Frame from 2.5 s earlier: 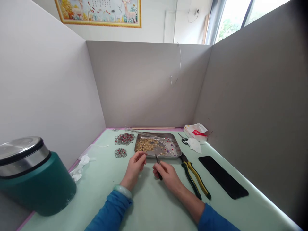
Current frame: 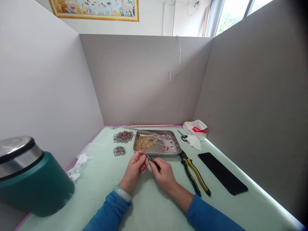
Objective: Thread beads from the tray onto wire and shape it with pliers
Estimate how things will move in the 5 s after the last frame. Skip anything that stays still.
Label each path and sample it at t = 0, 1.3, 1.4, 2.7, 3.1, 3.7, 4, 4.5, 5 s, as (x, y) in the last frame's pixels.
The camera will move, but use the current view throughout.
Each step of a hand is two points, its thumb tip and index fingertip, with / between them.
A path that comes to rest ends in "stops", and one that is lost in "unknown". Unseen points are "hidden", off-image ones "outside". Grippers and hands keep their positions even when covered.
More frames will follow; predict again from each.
small black-handled pliers: (154, 162) (152, 166) (152, 162) (169, 168) stops
small wire piece with red beads: (145, 154) (145, 153) (145, 154) hidden hidden hidden (148, 160) (147, 163) (146, 162)

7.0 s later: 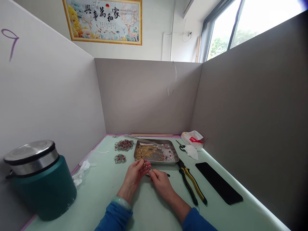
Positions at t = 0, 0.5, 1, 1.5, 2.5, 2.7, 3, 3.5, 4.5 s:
small black-handled pliers: (150, 177) (150, 177) (150, 177) (150, 177) (150, 177) (151, 176) (153, 176) (156, 174) (156, 183)
right hand: (150, 171)/(151, 181) (149, 172)/(149, 183) (150, 172)/(150, 181) (154, 169)/(152, 174) (148, 175)/(149, 182) (151, 172)/(152, 173) (152, 177)/(154, 175) (158, 173)/(158, 175) (155, 168)/(153, 169)

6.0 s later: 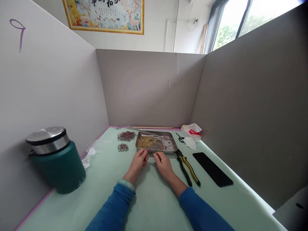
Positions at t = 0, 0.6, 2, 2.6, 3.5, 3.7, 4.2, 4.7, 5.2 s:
left hand: (149, 150)/(150, 152) (148, 150)/(148, 150) (149, 150)/(148, 152) (147, 152)/(146, 155) (146, 151)/(144, 156) (147, 150)/(146, 155) (146, 151)/(145, 155) (148, 152)/(147, 156) (147, 151)/(146, 157)

